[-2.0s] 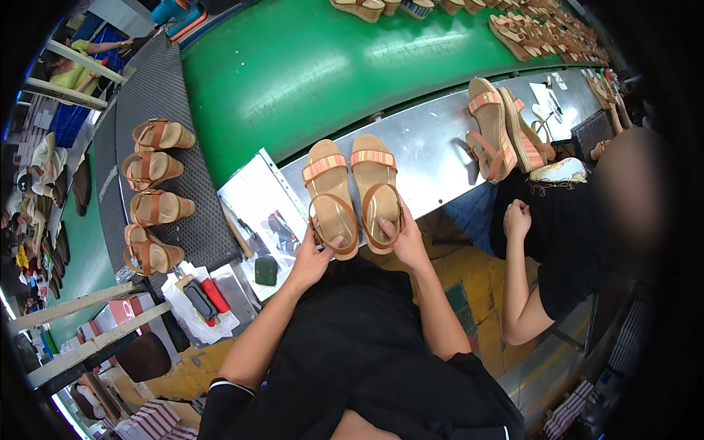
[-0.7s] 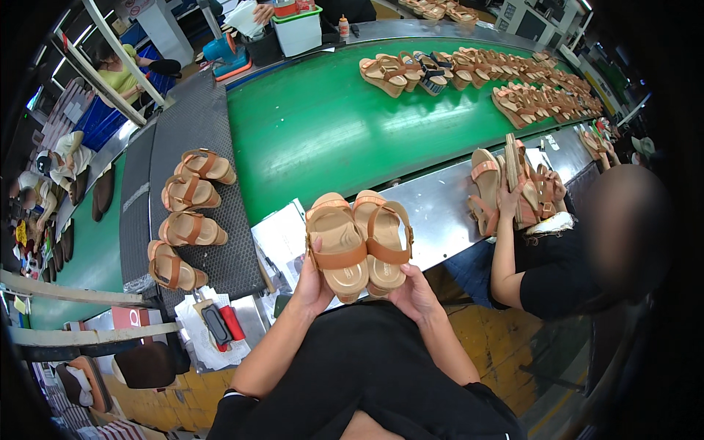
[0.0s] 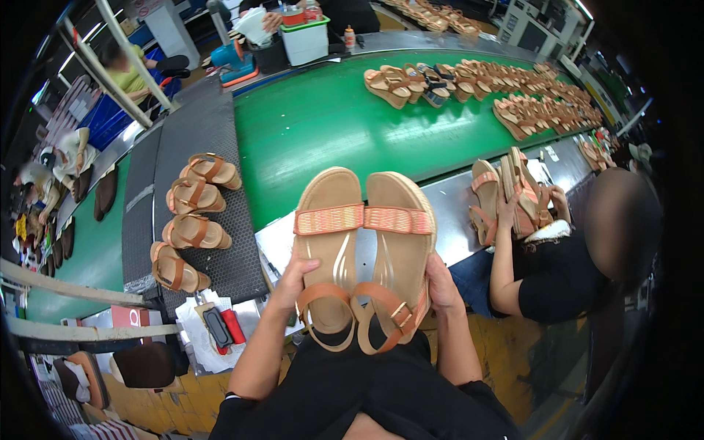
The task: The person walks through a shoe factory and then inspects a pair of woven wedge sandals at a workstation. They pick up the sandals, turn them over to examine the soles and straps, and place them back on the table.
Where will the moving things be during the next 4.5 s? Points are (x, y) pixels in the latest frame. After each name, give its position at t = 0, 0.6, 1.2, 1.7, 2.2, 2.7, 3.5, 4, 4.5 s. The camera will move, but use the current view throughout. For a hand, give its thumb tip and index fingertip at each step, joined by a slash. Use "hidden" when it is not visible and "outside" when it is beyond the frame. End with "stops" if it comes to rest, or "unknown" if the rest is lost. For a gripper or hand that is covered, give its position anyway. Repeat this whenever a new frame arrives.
tan wedge sandal with orange woven strap: (327, 251) (333, 239) (330, 251) (272, 273) (251, 254) (258, 210) (303, 178) (354, 151) (354, 156)
tan wedge sandal with orange woven strap: (399, 255) (415, 245) (407, 258) (343, 289) (369, 244) (419, 159) (419, 108) (411, 111) (389, 115)
left hand: (316, 261)/(316, 233) (333, 266)/(313, 220) (325, 281)/(306, 236) (241, 301)/(280, 283) (256, 290)/(292, 263) (288, 243)/(319, 222) (272, 215)/(304, 193) (321, 209)/(326, 197) (355, 231)/(345, 211)
right hand: (426, 256)/(408, 235) (421, 260)/(426, 222) (410, 276)/(418, 237) (371, 274)/(341, 264) (366, 256)/(353, 227) (356, 292)/(379, 241) (344, 221)/(378, 169) (365, 187)/(385, 144) (375, 180)/(386, 144)

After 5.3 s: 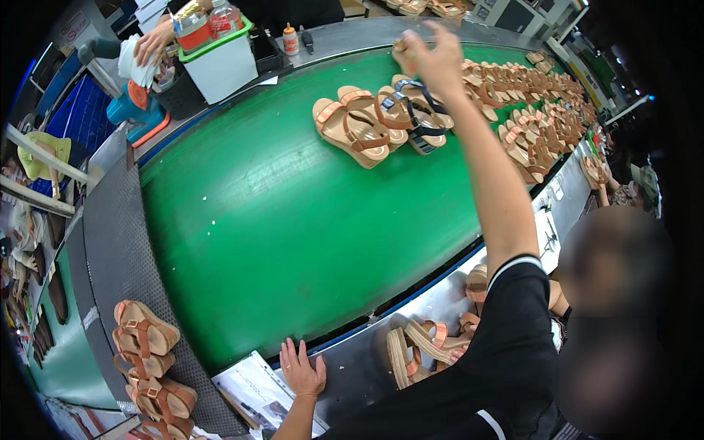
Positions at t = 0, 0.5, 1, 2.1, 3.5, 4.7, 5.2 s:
tan wedge sandal with orange woven strap: (407, 57) (449, 121) (449, 121) (449, 121) (449, 121) (449, 121) hidden
tan wedge sandal with orange woven strap: (431, 51) (455, 75) (492, 123) (492, 123) (492, 123) (492, 123) hidden
tan wedge sandal with orange woven strap: (405, 361) (405, 361) (404, 365) outside outside outside outside
tan wedge sandal with orange woven strap: (438, 342) (438, 342) (447, 340) outside outside outside outside
left hand: (319, 358)/(302, 342) (316, 349)/(296, 334) (414, 375)/(377, 349) outside/(317, 411) outside/(315, 436) outside/(316, 432) outside/(312, 426)
right hand: (406, 39)/(427, 29) (471, 317)/(478, 298) (440, 353)/(453, 328) outside/(418, 430) outside outside (392, 435)/(360, 415)

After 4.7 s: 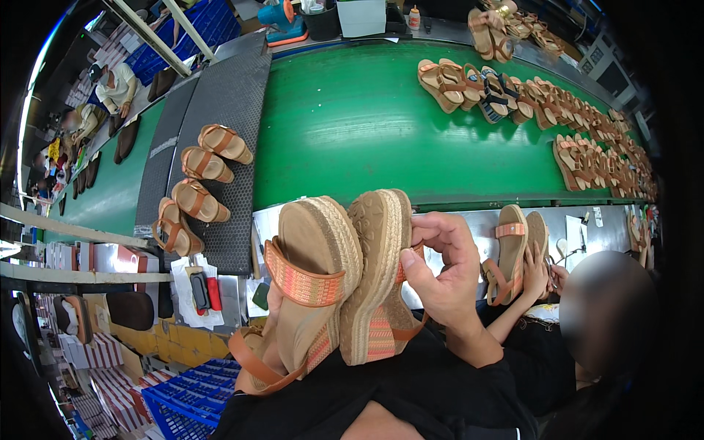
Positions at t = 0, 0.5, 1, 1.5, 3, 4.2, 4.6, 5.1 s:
tan wedge sandal with orange woven strap: (308, 286) (308, 287) (322, 262) (321, 253) (320, 234) (344, 245) (345, 242) (336, 243)
tan wedge sandal with orange woven strap: (377, 277) (374, 277) (386, 249) (388, 234) (422, 240) (428, 246) (430, 241) (432, 248)
left hand: (292, 264)/(328, 248) (288, 260)/(327, 244) (309, 254)/(332, 240) (307, 249)/(308, 226) (318, 264)/(310, 220) (330, 234)/(329, 212) (335, 229)/(329, 207) (325, 230)/(318, 211)
right hand: (399, 260)/(413, 214) (395, 281)/(372, 260) (405, 272)/(401, 223) (402, 256)/(419, 203) (444, 243)/(442, 211) (452, 238)/(443, 221) (451, 240)/(447, 218) (446, 250)/(443, 236)

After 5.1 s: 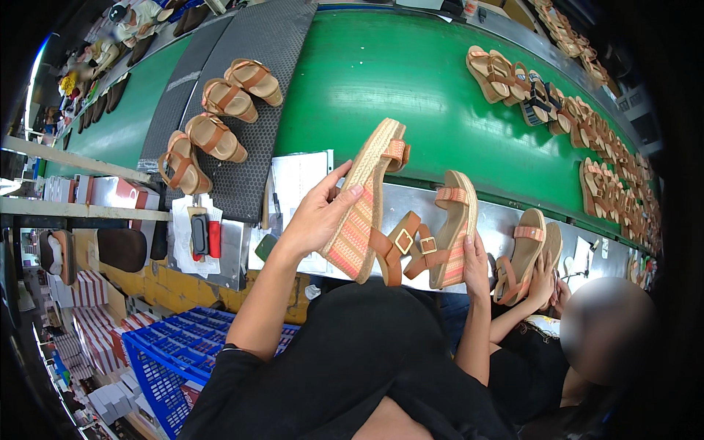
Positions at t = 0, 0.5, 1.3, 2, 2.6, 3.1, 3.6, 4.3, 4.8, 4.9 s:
tan wedge sandal with orange woven strap: (365, 203) (362, 199) (367, 199) (430, 241) (442, 228) (442, 231) (418, 213) (419, 205) (412, 204) (413, 205)
left hand: (358, 187)/(350, 166) (355, 191)/(343, 165) (346, 189)/(354, 182) (391, 249)/(389, 230) (218, 274)/(215, 271) (220, 271)/(213, 268) (210, 275)/(208, 273) (405, 269)/(406, 260) (405, 271)/(409, 264) (408, 275)/(411, 267)
right hand: (468, 236)/(466, 222) (463, 238)/(464, 223) (439, 264)/(450, 243) (462, 273)/(448, 255) (477, 251)/(462, 238) (476, 250)/(464, 235) (450, 236)/(431, 225) (442, 252)/(425, 227) (439, 252)/(418, 228) (440, 253)/(416, 229)

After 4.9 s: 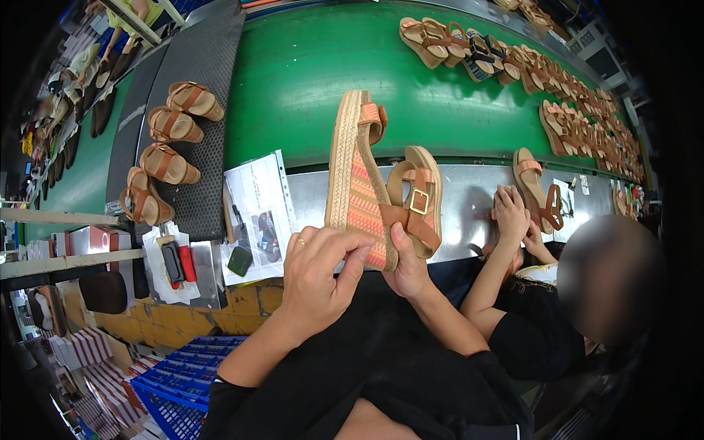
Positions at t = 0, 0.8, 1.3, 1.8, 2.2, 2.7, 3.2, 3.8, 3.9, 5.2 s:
tan wedge sandal with orange woven strap: (360, 181) (387, 165) (448, 193) (468, 210) (467, 207) (465, 209) (388, 189) (348, 182) (347, 179) (397, 172)
left hand: (365, 252)/(366, 243) (388, 240)/(389, 225) (432, 270)/(459, 250) (431, 274)/(465, 253) (439, 268)/(468, 250) (408, 242)/(413, 224) (376, 185)/(405, 190) (328, 175)/(384, 162) (329, 173)/(381, 159) (355, 252)/(364, 243)
right hand: (399, 222)/(370, 205) (403, 230)/(377, 231) (465, 233)/(446, 215) (474, 247)/(457, 231) (469, 249)/(453, 234) (467, 252)/(454, 235) (395, 291)/(431, 247) (416, 248)/(443, 215) (415, 248)/(433, 212) (404, 242)/(425, 202)

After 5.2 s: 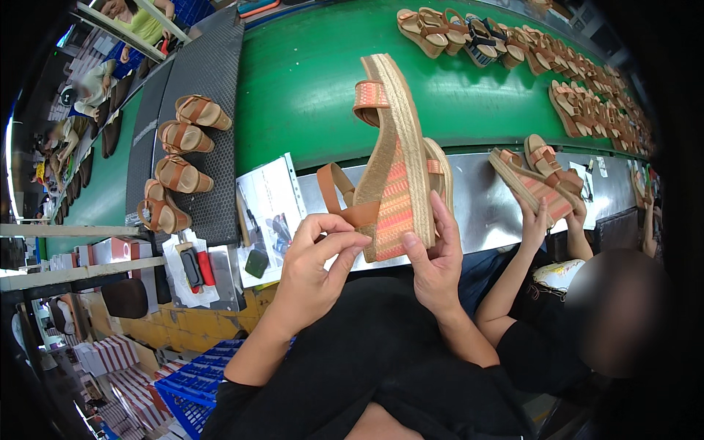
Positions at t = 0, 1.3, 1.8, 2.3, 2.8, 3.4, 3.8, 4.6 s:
tan wedge sandal with orange woven strap: (396, 165) (358, 195) (328, 200) stops
tan wedge sandal with orange woven strap: (438, 181) (438, 181) (431, 198) (413, 164) (403, 176) (401, 177) (396, 185) (389, 182)
left hand: (357, 248)/(365, 239) (340, 250)/(322, 202) (329, 247)/(314, 218) (383, 231)/(354, 174) (365, 232)/(359, 195) (366, 242)/(345, 187) (389, 306)/(374, 219) (323, 264)/(320, 240)
right hand: (407, 236)/(429, 193) (368, 257)/(391, 214) (424, 247)/(452, 208) (395, 234)/(444, 178) (416, 238)/(439, 177) (409, 255)/(442, 188) (454, 231)/(408, 198) (456, 207)/(382, 194)

